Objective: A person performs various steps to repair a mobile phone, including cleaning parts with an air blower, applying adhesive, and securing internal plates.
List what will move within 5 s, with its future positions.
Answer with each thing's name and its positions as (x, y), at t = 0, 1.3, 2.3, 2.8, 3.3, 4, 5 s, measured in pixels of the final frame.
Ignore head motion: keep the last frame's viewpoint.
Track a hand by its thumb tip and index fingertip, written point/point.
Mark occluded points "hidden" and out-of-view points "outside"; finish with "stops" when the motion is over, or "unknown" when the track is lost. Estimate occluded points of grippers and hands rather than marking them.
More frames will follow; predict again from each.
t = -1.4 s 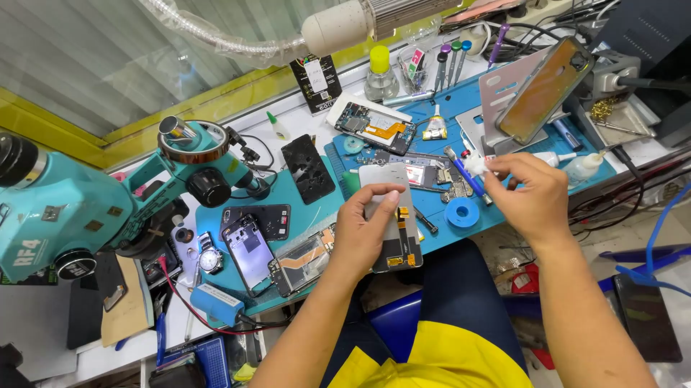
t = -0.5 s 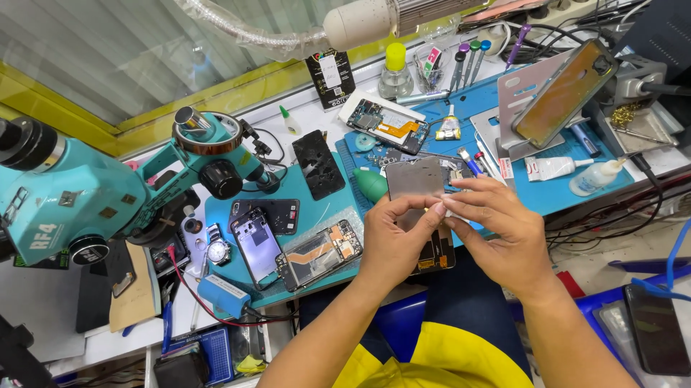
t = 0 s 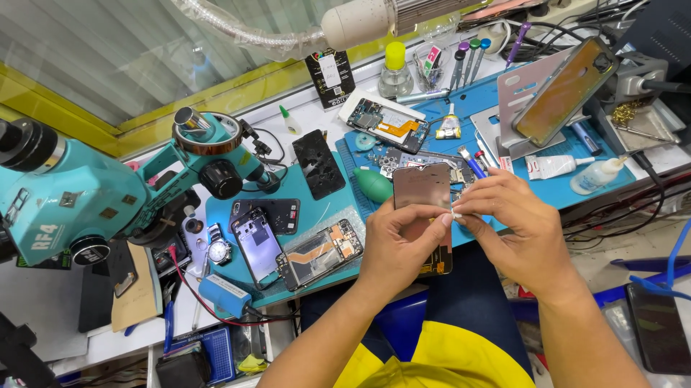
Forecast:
phone display panel with orange flex cable: (422, 216) (423, 223) (437, 203) (430, 207) (432, 209) (427, 201) (423, 166)
white cleaning wipe: (455, 214) (431, 187) (457, 192) (470, 198) (469, 201) (452, 193) hidden
left hand: (448, 218)/(449, 216) (428, 222)/(420, 203) (429, 225)/(439, 198) (431, 228)/(448, 203) (429, 226)/(445, 203) (428, 212)/(430, 187) (416, 160)/(407, 140)
right hand: (458, 214)/(459, 215) (441, 189)/(437, 186) (459, 191)/(482, 197) (469, 195)/(514, 197) (467, 202)/(513, 195) (456, 186)/(501, 191) (437, 188)/(450, 145)

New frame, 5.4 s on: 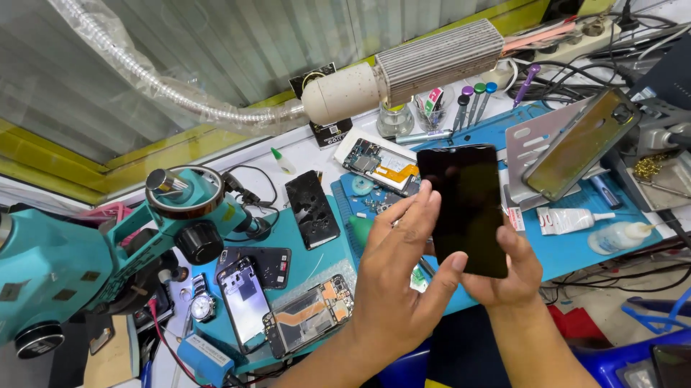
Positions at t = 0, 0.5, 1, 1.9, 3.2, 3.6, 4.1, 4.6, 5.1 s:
phone display panel with orange flex cable: (464, 212) (459, 210) (444, 216) (418, 226) (416, 354) (412, 350) (412, 351) (406, 348) (402, 351)
left hand: (460, 257)/(438, 198) (432, 222)/(423, 192) (412, 202)/(394, 178) (387, 240)/(392, 197) (422, 315)/(433, 315) (420, 316)/(424, 326) (421, 300)/(395, 332) (420, 294)/(388, 325) (421, 291)/(393, 325)
right hand: (501, 227)/(464, 193) (497, 224)/(449, 194) (482, 223)/(428, 202) (416, 263)/(421, 226) (439, 291)/(438, 291) (440, 292)/(439, 298) (432, 300)/(430, 308) stops

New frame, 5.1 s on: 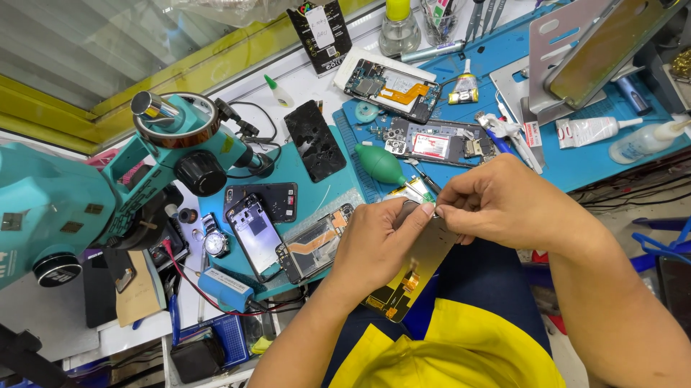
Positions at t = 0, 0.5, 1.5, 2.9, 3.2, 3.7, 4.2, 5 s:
phone display panel with orange flex cable: (410, 264) (409, 264) (412, 266) (397, 144) (410, 99) (421, 98) stops
left hand: (428, 205)/(401, 241) (427, 203)/(403, 240) (432, 205)/(399, 239) (359, 147)/(372, 141) (381, 110)/(373, 107) (320, 233)/(310, 192) (293, 242)/(286, 205) (351, 238)/(345, 225)
right hand: (441, 215)/(437, 224) (440, 209)/(438, 221) (443, 213)/(444, 230) (437, 165)/(436, 169) (436, 117)/(433, 120) (437, 120)/(435, 124) (437, 115)/(437, 122) (375, 225)/(356, 224)

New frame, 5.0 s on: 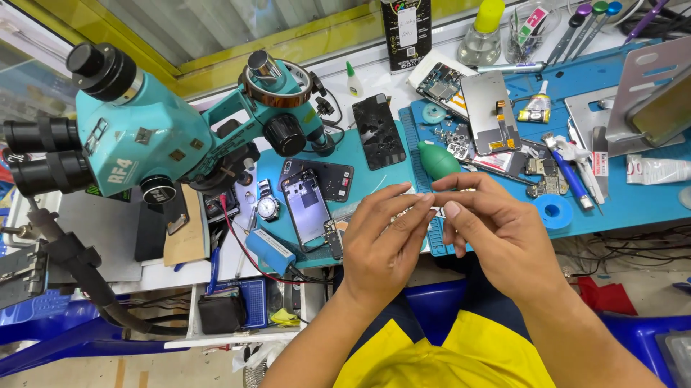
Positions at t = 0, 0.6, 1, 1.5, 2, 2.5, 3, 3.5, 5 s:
tiny dark speaker mesh: (435, 206) (425, 203) (428, 205) (448, 199) (524, 177) (544, 165) (539, 168) (540, 173) (535, 181)
left hand: (429, 213)/(431, 197) (414, 207)/(419, 206) (417, 208)/(422, 206) (427, 198)/(444, 201) (513, 176)/(523, 184) (538, 163)/(540, 172) (532, 166)/(537, 175) (533, 173)/(536, 175) (526, 181)/(526, 184)
right hand: (450, 207)/(429, 205) (443, 205)/(447, 193) (435, 214)/(435, 202) (463, 205)/(464, 198) (536, 182)/(541, 176) (553, 171)/(555, 164) (547, 173)/(549, 167) (545, 178)/(551, 171) (546, 184)/(546, 178)

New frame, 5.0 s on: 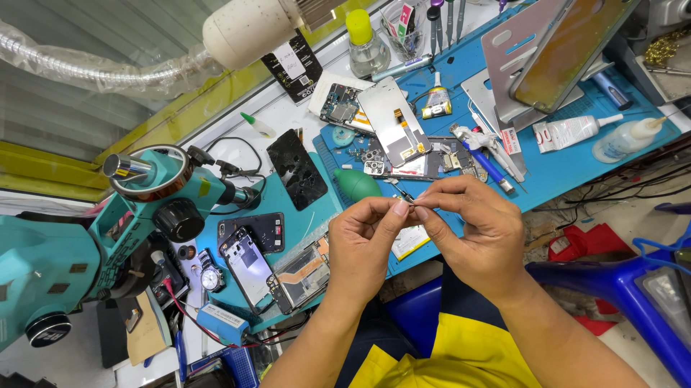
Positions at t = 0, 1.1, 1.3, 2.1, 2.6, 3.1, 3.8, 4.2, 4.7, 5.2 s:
blue double-ended brush: (484, 161) (502, 160) (531, 175) (476, 279) (524, 280) (520, 275) (515, 278) (503, 279) (501, 273) (497, 275)
tiny dark speaker mesh: (412, 205) hidden hidden (403, 248) (446, 234) (454, 236) (453, 237) (447, 237) stops
left hand: (405, 207)/(411, 207) (386, 248)/(394, 255) (395, 255)/(402, 261) (395, 248)/(400, 252) (441, 233)/(442, 236) (450, 234)/(453, 240) (445, 236)/(449, 241) (441, 235)/(445, 240) stops
right hand: (420, 208)/(419, 202) (521, 185)/(528, 165) (516, 212)/(538, 178) (429, 252)/(431, 248) (486, 258)/(482, 247) (485, 248)/(483, 246) (480, 253)/(481, 252) (471, 256)/(474, 253) (471, 253)/(474, 250) (466, 253)/(469, 252)

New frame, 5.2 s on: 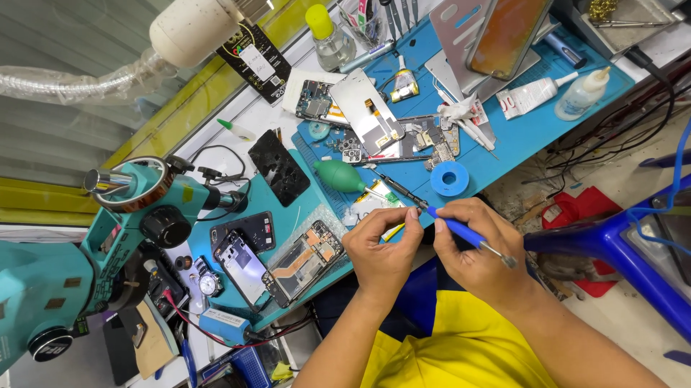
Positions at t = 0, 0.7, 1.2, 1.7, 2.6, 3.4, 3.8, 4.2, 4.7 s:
blue double-ended brush: (465, 233) (503, 211) (479, 223) (477, 246) (490, 232) (497, 233) (503, 228) stops
tiny dark speaker mesh: (418, 210) (417, 200) (417, 200) (421, 201) (434, 218) (435, 219) (439, 221) stops
left hand: (411, 209)/(415, 210) (410, 201)/(416, 202) (417, 200)/(419, 200) (417, 200)/(420, 203) (425, 218)/(430, 223) (426, 223)/(434, 221) (433, 226)/(438, 223) stops
right hand: (436, 218)/(439, 217) (474, 202)/(471, 197) (450, 209)/(455, 203) (440, 228)/(445, 219) (441, 224)/(458, 218) (443, 231)/(469, 216) (450, 226)/(479, 211) stops

